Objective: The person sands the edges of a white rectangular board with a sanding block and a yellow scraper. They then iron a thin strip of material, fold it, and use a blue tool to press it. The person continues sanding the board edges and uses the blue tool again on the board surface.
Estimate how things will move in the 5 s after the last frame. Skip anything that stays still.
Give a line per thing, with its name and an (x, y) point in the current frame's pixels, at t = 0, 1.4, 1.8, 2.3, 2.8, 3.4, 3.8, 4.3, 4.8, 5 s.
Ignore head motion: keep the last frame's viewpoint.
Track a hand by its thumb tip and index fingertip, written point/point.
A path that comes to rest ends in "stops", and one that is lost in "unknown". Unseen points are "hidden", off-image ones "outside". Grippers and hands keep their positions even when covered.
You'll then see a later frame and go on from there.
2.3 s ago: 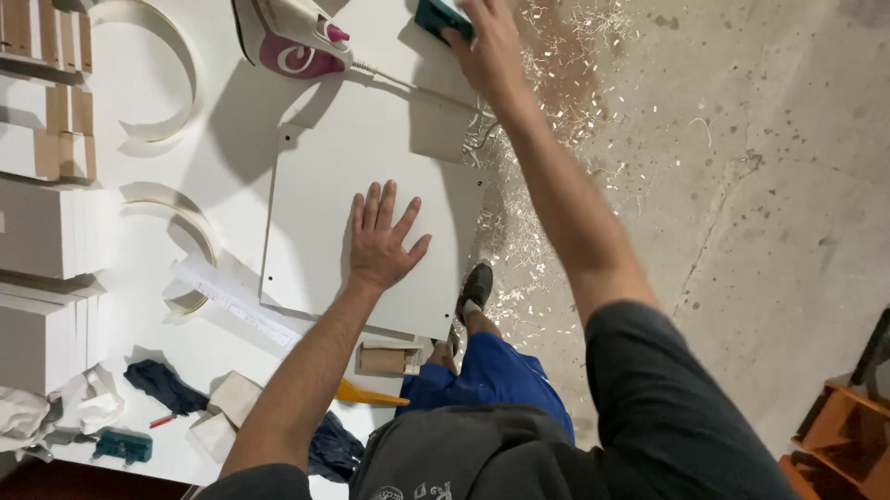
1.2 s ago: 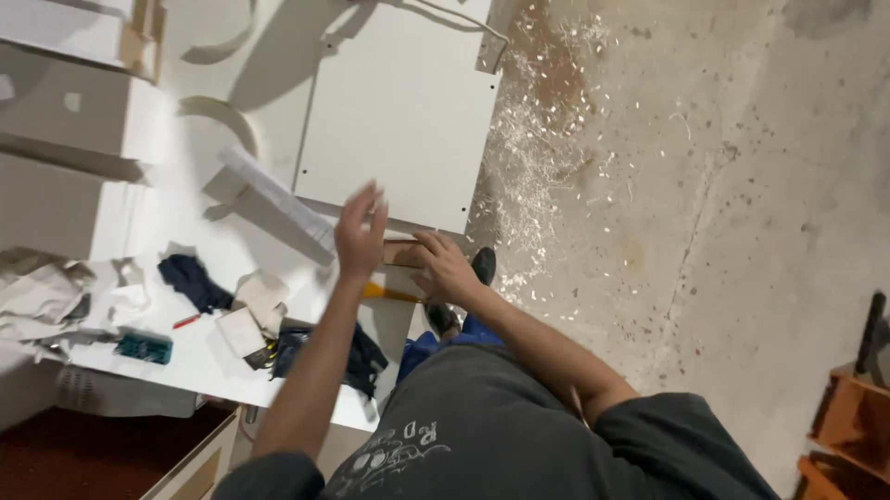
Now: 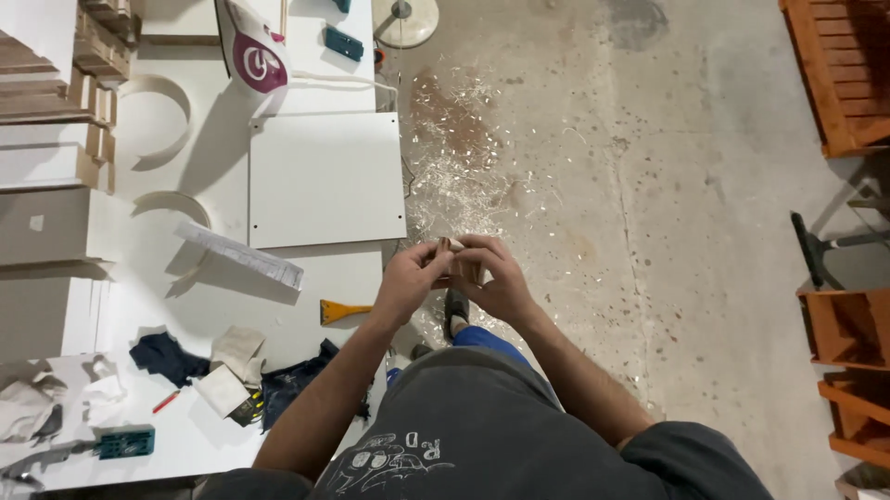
sanding block: (459, 264) (430, 220) (412, 226) (409, 216) (406, 175) (407, 159) (402, 119) (410, 219) (401, 142) (405, 181)
left hand: (452, 249)/(452, 244) (372, 176)/(358, 161) (376, 152)/(357, 131) stops
right hand: (445, 277)/(452, 255) (428, 229)/(433, 216) (410, 237)/(415, 221) (408, 225)/(413, 210) (405, 164)/(399, 180) (401, 160)/(407, 147) (394, 110)/(394, 116) (405, 216)/(409, 200) (397, 128)/(400, 139) (399, 169)/(407, 158)

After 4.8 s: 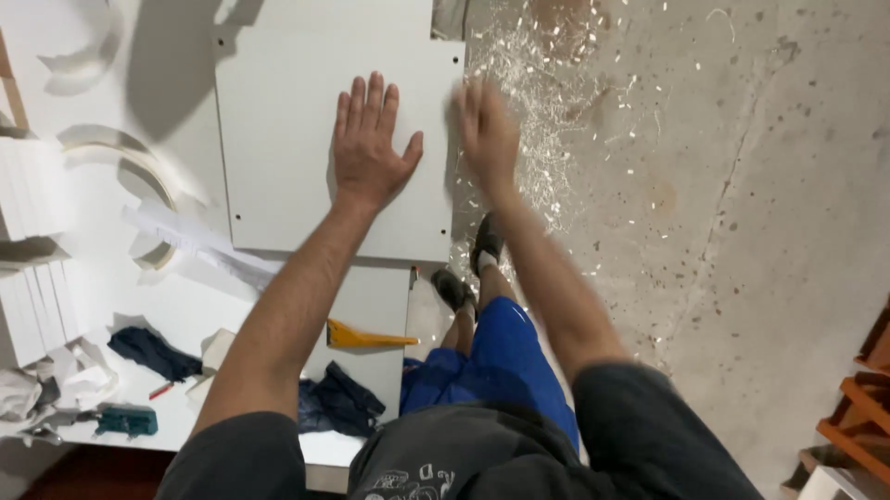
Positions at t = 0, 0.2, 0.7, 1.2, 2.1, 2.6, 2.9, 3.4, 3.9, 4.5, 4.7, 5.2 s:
sanding block: (463, 100) (458, 169) (395, 284) (395, 284) (395, 284) (395, 284) (395, 284) (395, 284) (395, 284) (395, 284) (395, 284) (393, 277)
yellow scraper: (363, 336) (363, 336) (363, 336) (435, 298) (440, 253) (448, 172) (451, 125) (474, 67) (537, 202) (407, 338) (352, 330) (370, 331)
left hand: (418, 132)/(393, 83) (414, 131)/(390, 84) (413, 132)/(391, 88) (412, 133)/(391, 89) (412, 132)/(392, 88) (413, 131)/(393, 89) (412, 131)/(393, 89) (413, 128)/(395, 88) (543, 190)/(531, 166) (417, 272)/(415, 274) (311, 322)/(301, 324) (313, 359)/(312, 360)
right hand: (461, 93)/(462, 106) (452, 173)/(468, 141) (368, 328)/(354, 321) (435, 308)/(427, 298) (439, 257)/(433, 267) (446, 172)/(437, 177) (452, 123)/(442, 129) (479, 68)/(466, 72) (546, 225)/(542, 202) (425, 348)/(416, 332) (363, 340)/(359, 340) (369, 287)/(366, 280)

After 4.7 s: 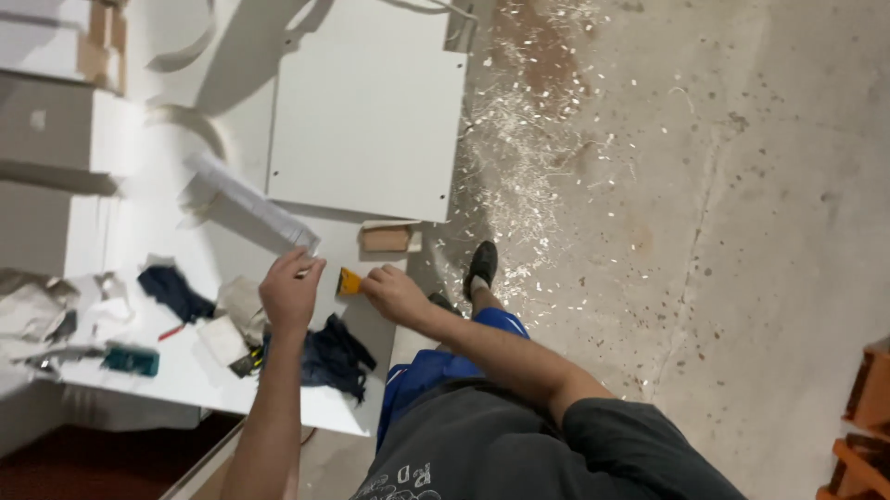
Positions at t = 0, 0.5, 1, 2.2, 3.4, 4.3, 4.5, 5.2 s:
sanding block: (389, 237) (396, 235) (490, 250) (458, 189) (476, 76) (462, 130) (466, 73) (458, 140)
left hand: (323, 259)/(313, 261) (320, 288)/(318, 294) (429, 267)/(426, 207) (432, 127)/(417, 86) stops
right hand: (364, 288)/(360, 287) (374, 246)/(372, 237) (482, 254)/(492, 245) (451, 194)/(456, 183) (467, 78)/(471, 69) (453, 135)/(452, 120) (460, 76)/(466, 64) (453, 147)/(451, 140)

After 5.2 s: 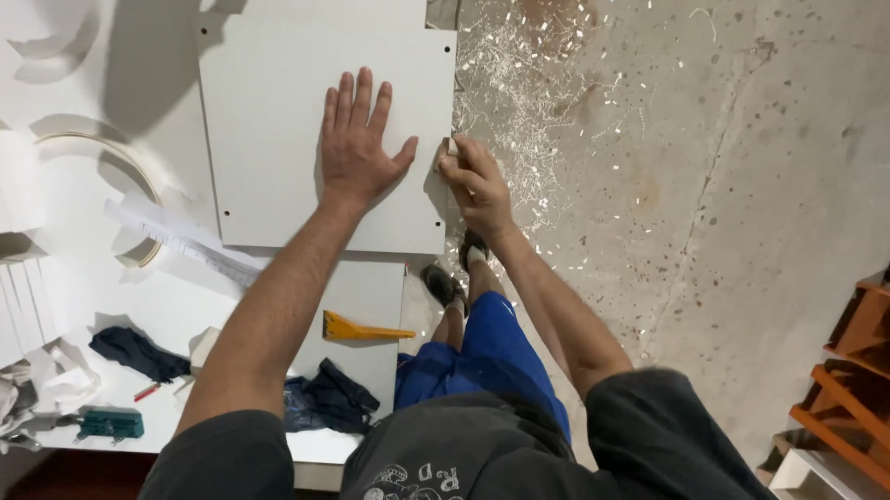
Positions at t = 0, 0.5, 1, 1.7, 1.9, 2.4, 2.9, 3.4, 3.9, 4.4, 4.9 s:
sanding block: (451, 156) (447, 93) (439, 175) (447, 119) (444, 40) (367, 273) (370, 282) (370, 282) (370, 282) (351, 281) (374, 283)
left hand: (414, 138)/(387, 82) (411, 141)/(386, 87) (412, 142)/(387, 87) (411, 139)/(386, 84) (410, 142)/(388, 89) (399, 135)/(383, 87) (395, 132)/(381, 89) stops
right hand: (445, 174)/(442, 167) (464, 92)/(451, 78) (428, 171)/(434, 190) (446, 124)/(443, 107) (442, 52)/(441, 41) (354, 290)/(339, 287) (400, 99)/(449, 55) (421, 254)/(416, 244) (449, 234)/(441, 239) (363, 304)/(355, 284) (353, 293)/(343, 292)

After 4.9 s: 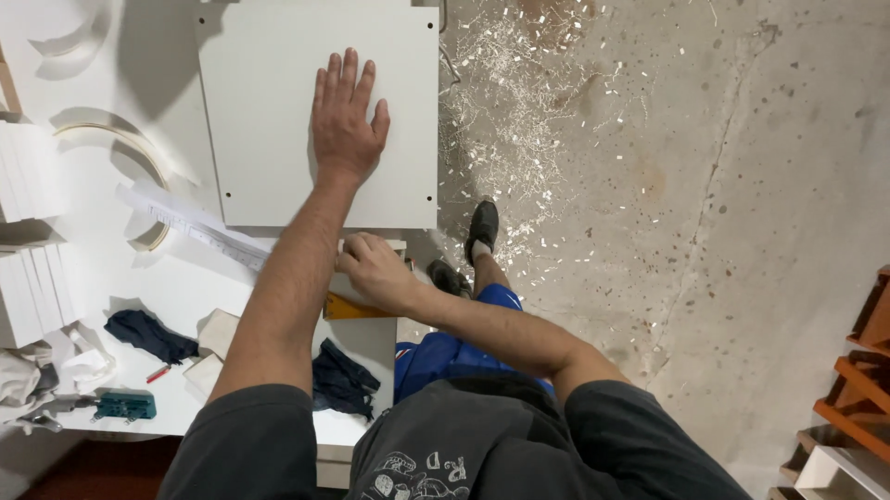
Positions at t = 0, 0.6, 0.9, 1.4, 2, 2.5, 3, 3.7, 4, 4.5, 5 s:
sanding block: (373, 254) (437, 195) (433, 214) (436, 202) (433, 50) (435, 18) (367, 255) (364, 267) stops
right hand: (352, 263)/(341, 261) (439, 209)/(432, 202) (438, 219)/(428, 221) (434, 201)/(440, 201) (447, 53)/(441, 65) (438, 18)/(441, 34) (366, 278)/(350, 269) (427, 210)/(428, 206) (426, 154)/(428, 157) (425, 55)/(433, 59) (441, 8)/(441, 26)

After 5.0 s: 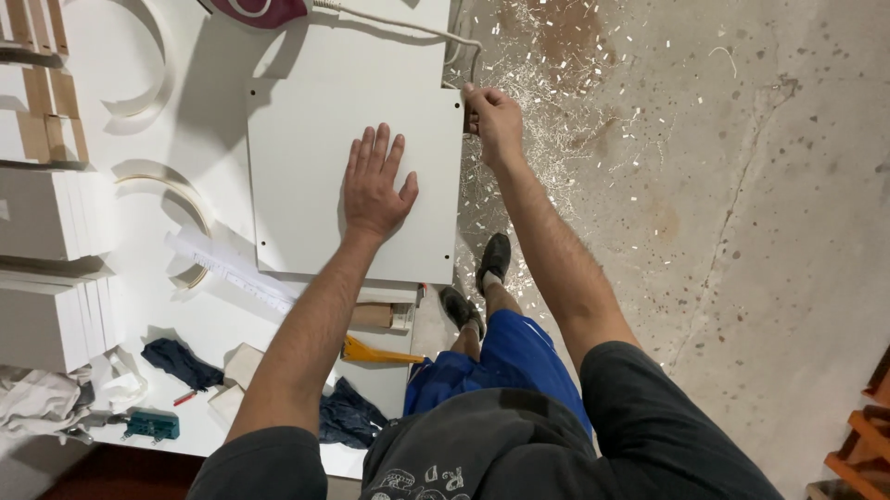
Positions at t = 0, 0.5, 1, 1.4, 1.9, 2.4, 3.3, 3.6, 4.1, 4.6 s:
white rectangular board: (356, 181) (356, 181) (356, 181) (356, 181) (356, 181) (356, 181) (373, 188) (365, 184) (351, 176) (285, 190)
left hand: (413, 173)/(402, 136) (412, 171)/(401, 135) (411, 173)/(401, 138) (415, 176)/(400, 139) (414, 176)/(401, 141) (575, 374)/(582, 331) (436, 291)/(440, 288) (398, 273)/(416, 266) (440, 236)/(424, 266) (335, 253)/(330, 277)
right hand: (468, 87)/(467, 100) (450, 178)/(451, 187) (450, 280)/(447, 276) (433, 220)/(439, 220) (437, 140)/(456, 139) (589, 313)/(521, 299) (442, 132)/(438, 122) (379, 94)/(385, 61) (323, 100)/(347, 59) (292, 105)/(272, 72)

